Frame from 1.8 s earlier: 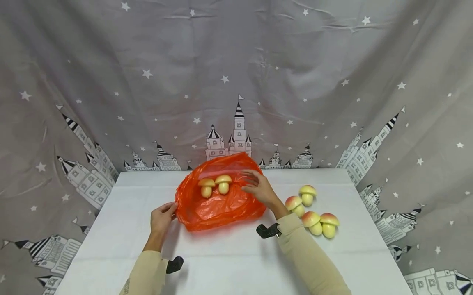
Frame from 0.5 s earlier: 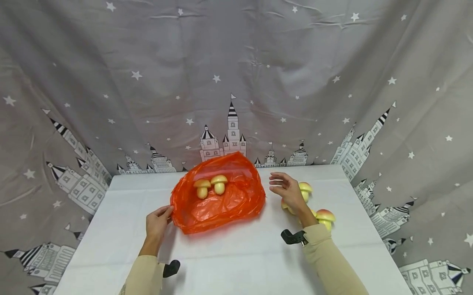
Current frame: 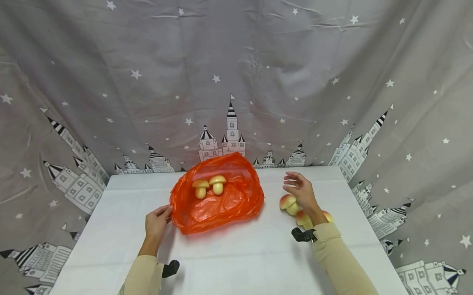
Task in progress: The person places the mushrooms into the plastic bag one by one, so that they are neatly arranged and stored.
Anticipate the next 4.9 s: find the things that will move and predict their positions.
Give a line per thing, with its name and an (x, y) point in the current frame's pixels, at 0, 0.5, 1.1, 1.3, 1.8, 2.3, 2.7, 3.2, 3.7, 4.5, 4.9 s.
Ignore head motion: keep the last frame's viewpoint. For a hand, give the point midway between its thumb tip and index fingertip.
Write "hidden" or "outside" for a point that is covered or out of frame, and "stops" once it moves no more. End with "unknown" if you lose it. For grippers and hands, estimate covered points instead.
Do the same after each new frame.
right hand: (275, 179) (287, 178) (293, 177) (293, 179) (293, 182) (292, 184) (291, 187) (291, 186) (294, 185) stops

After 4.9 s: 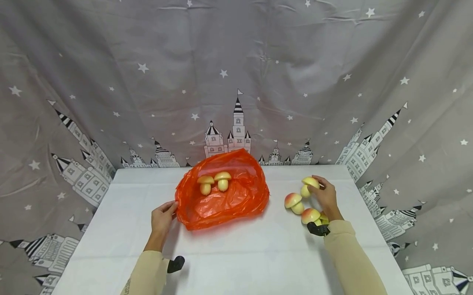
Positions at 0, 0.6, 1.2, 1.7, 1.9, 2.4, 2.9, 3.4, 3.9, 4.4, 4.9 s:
yellow toy mushroom: (309, 186) (305, 184) (301, 183) (296, 184) (294, 184) (290, 185) (282, 185) (274, 185) (264, 184) (254, 184) (247, 183)
right hand: (302, 181) (299, 178) (293, 177) (289, 178) (287, 179) (282, 180) (275, 179) (267, 179) (258, 178) (246, 178) (240, 177)

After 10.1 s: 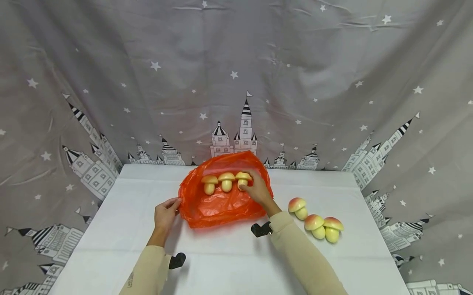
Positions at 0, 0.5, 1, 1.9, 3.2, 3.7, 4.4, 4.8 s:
yellow toy mushroom with reddish cap: (298, 208) (298, 208) (298, 208) (298, 208) (297, 207) (296, 207) (294, 204) (291, 201)
right hand: (232, 178) (241, 181) (255, 184) (281, 190) (284, 204) (285, 203) (285, 197) (282, 194)

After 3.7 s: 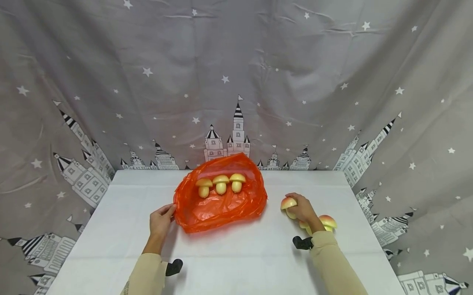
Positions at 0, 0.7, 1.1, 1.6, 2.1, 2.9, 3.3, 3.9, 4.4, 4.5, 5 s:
yellow toy mushroom with reddish cap: (290, 206) (288, 203) (284, 201) (280, 196) (274, 195) (260, 192) (249, 190) (233, 190) (221, 192) (220, 192) (213, 195)
right hand: (279, 203) (279, 197) (275, 195) (271, 191) (266, 189) (251, 186) (240, 184) (223, 185) (212, 186) (210, 187) (204, 189)

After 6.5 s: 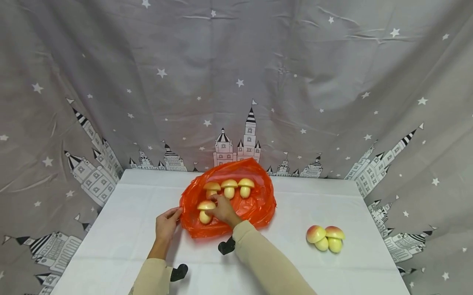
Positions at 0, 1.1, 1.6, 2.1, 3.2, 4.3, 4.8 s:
right hand: (199, 204) (208, 202) (220, 202) (234, 200) (271, 200) (297, 212) (294, 220)

